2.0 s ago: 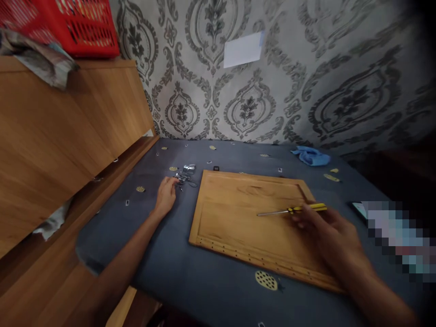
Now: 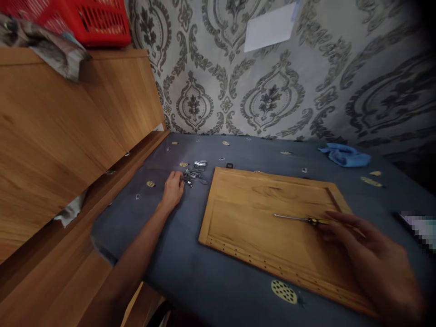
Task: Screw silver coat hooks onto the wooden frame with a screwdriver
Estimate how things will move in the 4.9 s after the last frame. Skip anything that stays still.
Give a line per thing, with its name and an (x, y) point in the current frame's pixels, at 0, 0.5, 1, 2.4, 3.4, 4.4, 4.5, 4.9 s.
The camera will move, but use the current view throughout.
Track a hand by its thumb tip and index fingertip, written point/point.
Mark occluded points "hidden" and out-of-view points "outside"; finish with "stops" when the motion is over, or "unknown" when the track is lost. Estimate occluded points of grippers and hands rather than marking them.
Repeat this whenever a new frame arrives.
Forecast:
silver coat hook: hidden hidden hidden hidden hidden (186, 184) (194, 186) (234, 224)
left hand: (180, 181)/(185, 178) (180, 183)/(186, 183) (177, 181)/(183, 180) (183, 173)/(185, 173) (180, 172)/(184, 171) (184, 182)/(184, 181) (191, 185)/(192, 183) (230, 216)/(231, 216)
right hand: (325, 223)/(326, 215) (325, 222)/(323, 216) (326, 221)/(324, 217) (200, 182)/(203, 177) (207, 179)/(204, 180) unknown

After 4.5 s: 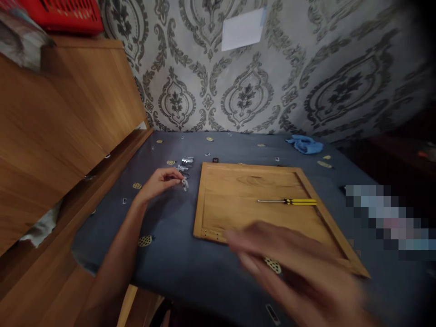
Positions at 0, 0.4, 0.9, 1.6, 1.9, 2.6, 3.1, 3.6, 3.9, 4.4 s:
silver coat hook: (185, 183) (226, 213) (230, 219) (218, 221) (199, 229) (204, 237) stops
left hand: (182, 182)/(182, 180) (222, 207)/(223, 207) (226, 217)/(226, 206) (218, 233)/(222, 215) (200, 240)/(203, 221) (203, 250)/(208, 230) (206, 253)/(211, 230) (206, 253)/(211, 231) (207, 253)/(211, 230) (205, 249)/(208, 229)
right hand: (241, 249)/(222, 230) (231, 224)/(225, 219) (230, 231)/(229, 234) (232, 228)/(230, 234) (229, 234)/(224, 237) (222, 245)/(214, 237) (221, 247)/(211, 235) stops

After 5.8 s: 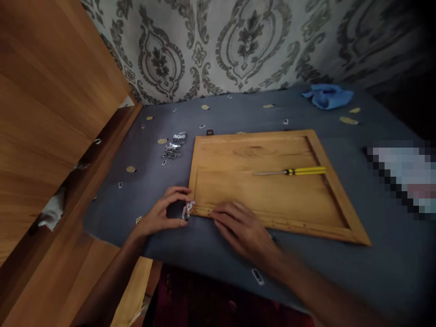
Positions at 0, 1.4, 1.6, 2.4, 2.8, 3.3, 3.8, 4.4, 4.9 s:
silver coat hook: (187, 210) (195, 217) stops
left hand: (186, 223)/(188, 202) (197, 228)/(198, 209) stops
right hand: (214, 220)/(206, 220) (203, 218)/(195, 213) (203, 217)/(194, 213) (203, 220)/(196, 216) stops

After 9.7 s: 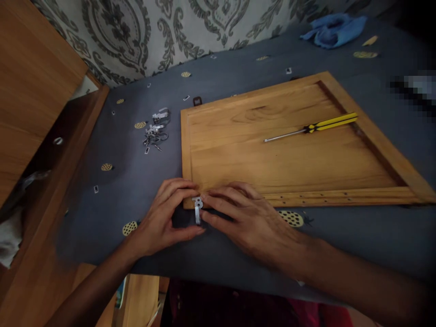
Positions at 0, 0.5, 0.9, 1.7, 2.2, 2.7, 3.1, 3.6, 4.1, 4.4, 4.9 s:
left hand: (204, 227)/(202, 195) (204, 226)/(202, 197) (203, 224)/(202, 198) (201, 222)/(202, 198) (201, 222)/(202, 197) (202, 222)/(202, 198) (190, 211)/(191, 190) (175, 188)/(177, 182) (169, 182)/(171, 179) (138, 154)/(140, 152) (132, 148)/(138, 146)
right hand: (208, 219)/(200, 215) (206, 219)/(200, 215) (209, 220)/(200, 216) (209, 220)/(200, 216) (212, 219)/(199, 216) (209, 221)/(202, 217) (210, 220)/(200, 216) (210, 219)/(200, 216) (210, 219)/(200, 215) (211, 218)/(200, 216) (220, 212)/(197, 215)

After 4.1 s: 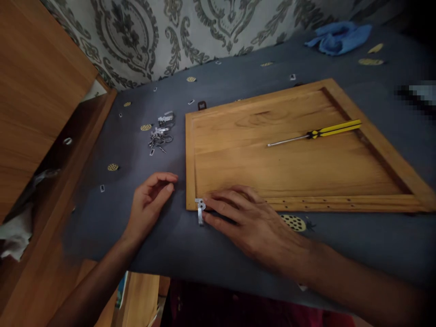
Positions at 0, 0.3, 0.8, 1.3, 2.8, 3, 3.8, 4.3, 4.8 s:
small metal screw: hidden hidden (163, 150) (163, 151) hidden (186, 185) (201, 197) stops
left hand: (173, 183)/(175, 180) (144, 155)/(146, 153) (137, 149)/(144, 148) (147, 156)/(160, 154) (161, 156)/(166, 158) (186, 184)/(187, 180) (199, 195)/(204, 198) (202, 198)/(207, 199) (204, 196)/(207, 195)
right hand: (212, 220)/(203, 217) (214, 220)/(202, 217) (223, 214)/(200, 216) (223, 214)/(199, 216) (214, 218)/(202, 217) (213, 219)/(203, 217) stops

